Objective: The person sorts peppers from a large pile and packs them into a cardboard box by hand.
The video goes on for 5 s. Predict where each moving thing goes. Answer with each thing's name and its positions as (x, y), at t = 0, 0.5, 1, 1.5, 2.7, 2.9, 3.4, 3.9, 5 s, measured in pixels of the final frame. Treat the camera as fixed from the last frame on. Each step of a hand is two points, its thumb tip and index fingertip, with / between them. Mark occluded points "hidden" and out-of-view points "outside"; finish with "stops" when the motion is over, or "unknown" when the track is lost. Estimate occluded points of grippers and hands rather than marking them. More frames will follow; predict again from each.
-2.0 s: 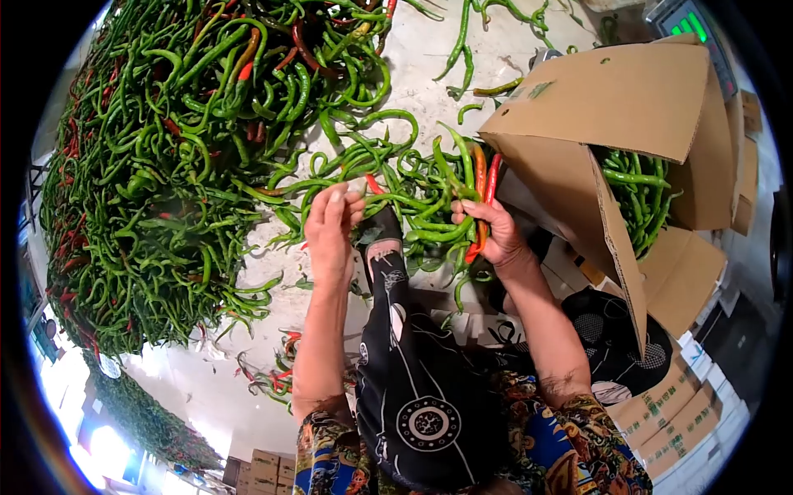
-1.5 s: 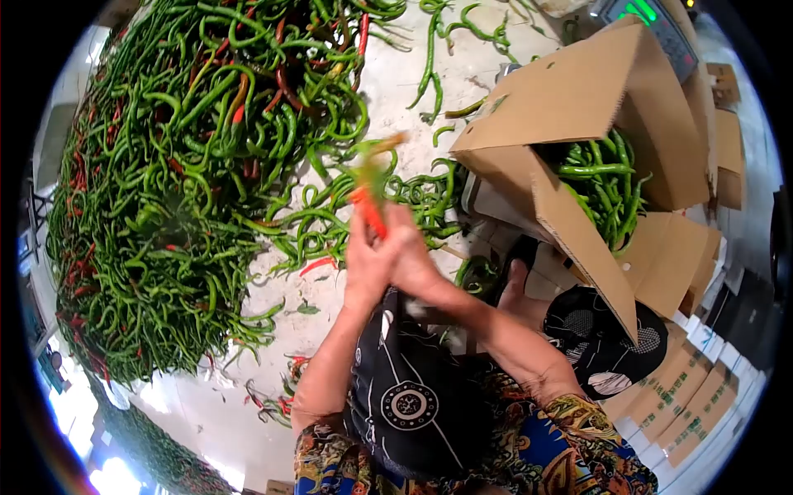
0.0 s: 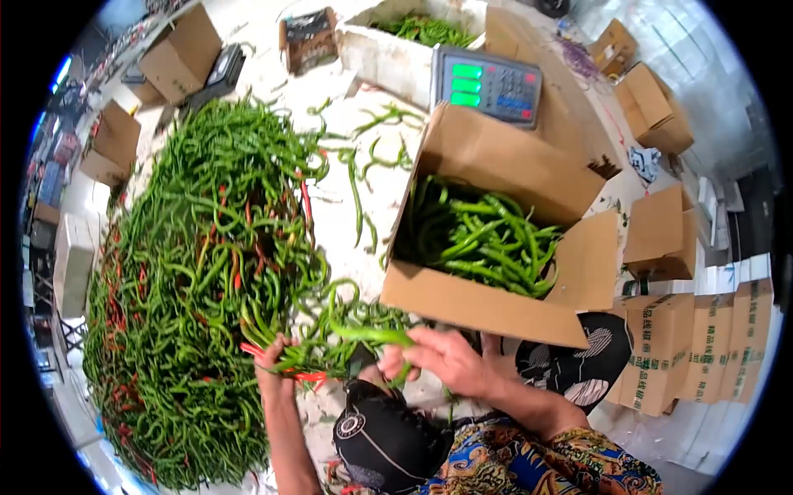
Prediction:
small bunch of light green peppers: (375, 335) (556, 232) hidden hidden hidden hidden hidden hidden hidden
large bunch of green peppers: hidden hidden hidden hidden (380, 343) (379, 333) (409, 314) (395, 338) (381, 333)
left hand: (280, 343)/(279, 335) (320, 145)/(326, 138) (327, 402)/(325, 398) (337, 377)/(325, 368) (357, 349)/(357, 347) (377, 352)/(374, 344) (312, 347)/(307, 337) (361, 352)/(350, 341) (354, 359)/(349, 346)
right hand: (406, 352)/(386, 348) (579, 260)/(556, 250) (502, 341)/(493, 335) (426, 368)/(425, 360) (374, 345)/(370, 343) (372, 335)/(371, 336) (401, 320)/(399, 309) (392, 345)/(388, 343) (376, 329)/(374, 337)

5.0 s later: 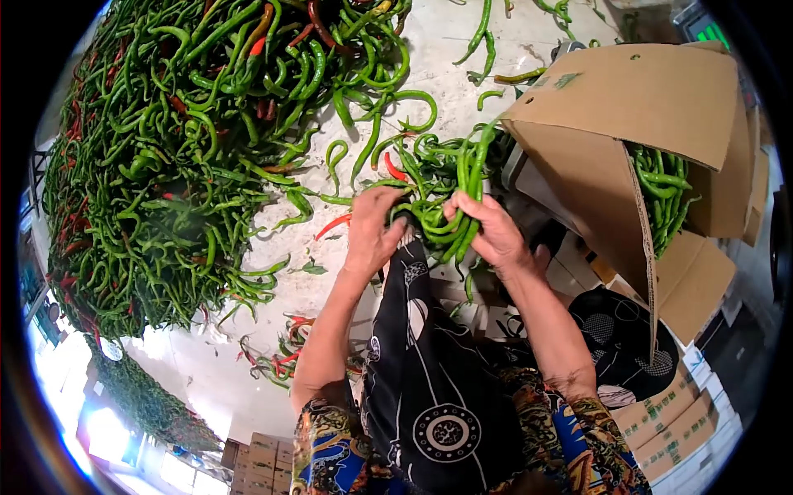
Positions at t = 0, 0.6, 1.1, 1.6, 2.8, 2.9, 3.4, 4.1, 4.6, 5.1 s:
large bunch of green peppers: (466, 204) (472, 195) (467, 206) (482, 213) (498, 245) (492, 235) (477, 202) (487, 205) (481, 205) (484, 220)
handful of curly green peppers: hidden hidden hidden hidden hidden hidden (390, 57) (409, 48) (401, 45) (323, 129)
left hand: (399, 218)/(401, 198) (442, 235)/(444, 223) (434, 229)/(438, 223) (365, 215)/(352, 205) (354, 123)/(330, 112) (350, 101)/(330, 93) (457, 218)/(461, 199) (400, 71)/(386, 51) (377, 66)/(374, 55) (275, 145)/(308, 103)
right hand: (462, 195)/(451, 203) (481, 188)/(476, 197) (460, 215)/(452, 202) (472, 219)/(471, 217) (490, 251)/(489, 246) (484, 248)/(481, 240) (467, 195)/(458, 184) (476, 223)/(472, 216) (478, 221)/(474, 214) (486, 228)/(481, 210)

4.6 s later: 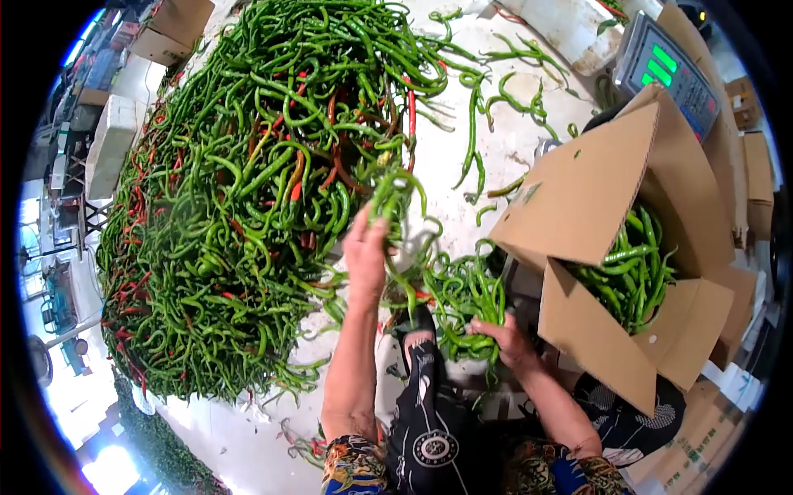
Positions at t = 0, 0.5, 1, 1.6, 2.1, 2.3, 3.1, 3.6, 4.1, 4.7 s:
large bunch of green peppers: (480, 309) (468, 323) (453, 337) (437, 374) (550, 470) (689, 487) (743, 365) (745, 361) (726, 351) (716, 333)
handful of curly green peppers: (392, 204) (342, 279) hidden hidden hidden hidden hidden hidden hidden hidden
left hand: (380, 218)/(379, 205) (315, 283)/(334, 256) (445, 388)/(443, 362) (356, 422)/(333, 407) outside unknown
right hand: (477, 322)/(475, 317) (468, 330)/(468, 317) (450, 353)/(431, 318) (454, 402)/(427, 348) (543, 470)/(527, 399) (663, 480)/(691, 426) (744, 382)/(755, 336) (738, 362)/(744, 326) (736, 351)/(735, 329) (729, 332)/(719, 307)

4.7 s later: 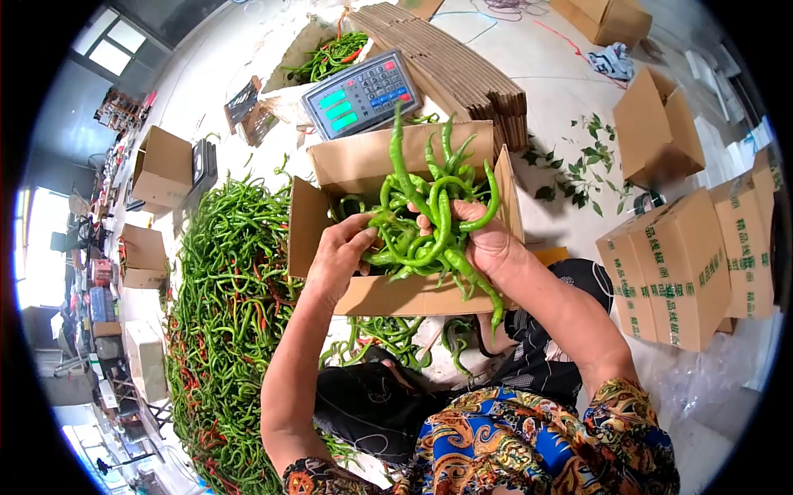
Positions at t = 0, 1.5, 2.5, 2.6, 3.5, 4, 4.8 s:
large bunch of green peppers: (436, 213) (451, 213) (430, 153) (442, 148) (416, 219) stops
left hand: (371, 228)/(378, 216) (338, 265)/(343, 251) (342, 199)/(357, 170) (319, 181)/(329, 155) (283, 297)/(285, 285) (347, 383)/(344, 378) (356, 366)/(355, 361)
right hand: (444, 197)/(414, 199) (452, 195)/(438, 187) (437, 193)/(430, 160) (440, 176)/(436, 148) (448, 267)/(438, 254) (452, 362)/(455, 350) (409, 341)/(414, 337)

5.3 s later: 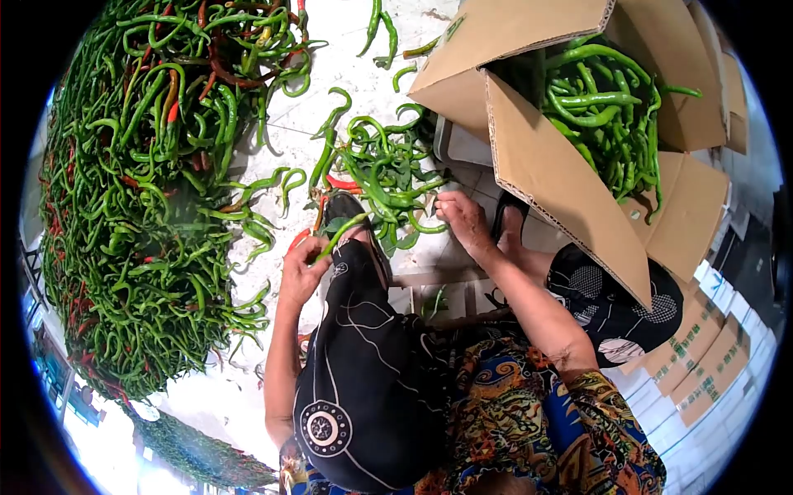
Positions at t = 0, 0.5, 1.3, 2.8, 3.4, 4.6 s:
slender green pepper: (341, 231) (337, 232) (330, 189) hidden hidden hidden
handful of small green peppers and leaves: (382, 173) (382, 173) (373, 172) (393, 184) (399, 174) hidden
left hand: (326, 256)/(327, 249) (325, 262)/(326, 252) (326, 201)/(328, 188) (279, 177)/(279, 164) (405, 193)/(376, 134) unknown
right hand: (442, 207)/(441, 201) (397, 171)/(400, 164) (394, 155)/(400, 142) (447, 226)/(455, 213) (421, 167)/(398, 171) (443, 196)/(426, 199)

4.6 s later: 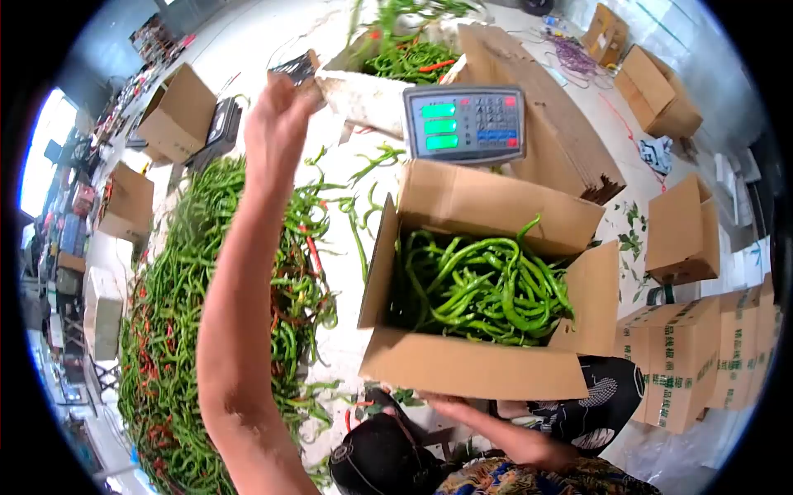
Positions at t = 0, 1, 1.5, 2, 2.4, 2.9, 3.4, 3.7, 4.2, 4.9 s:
handful of green and reddish peppers: hidden hidden hidden hidden (297, 287) (302, 300) (317, 290) (322, 287) (326, 357) hidden
left hand: (307, 94)/(286, 91) (389, 478)/(390, 475) (373, 447)/(371, 441) (258, 312)/(248, 301) (281, 248)/(261, 236) (302, 313)/(300, 306) (323, 305)/(311, 288) (323, 314)/(316, 299) (335, 389)/(332, 383) (372, 347)/(371, 332)
right hand: (432, 376)/(421, 381) (444, 434)/(445, 431) (435, 440)/(439, 437) (429, 412)/(434, 415) (425, 393)/(425, 393) (427, 391)/(427, 390) (444, 359)/(444, 360) (456, 349)/(455, 351) (443, 332)/(442, 335) (524, 291)/(517, 293)

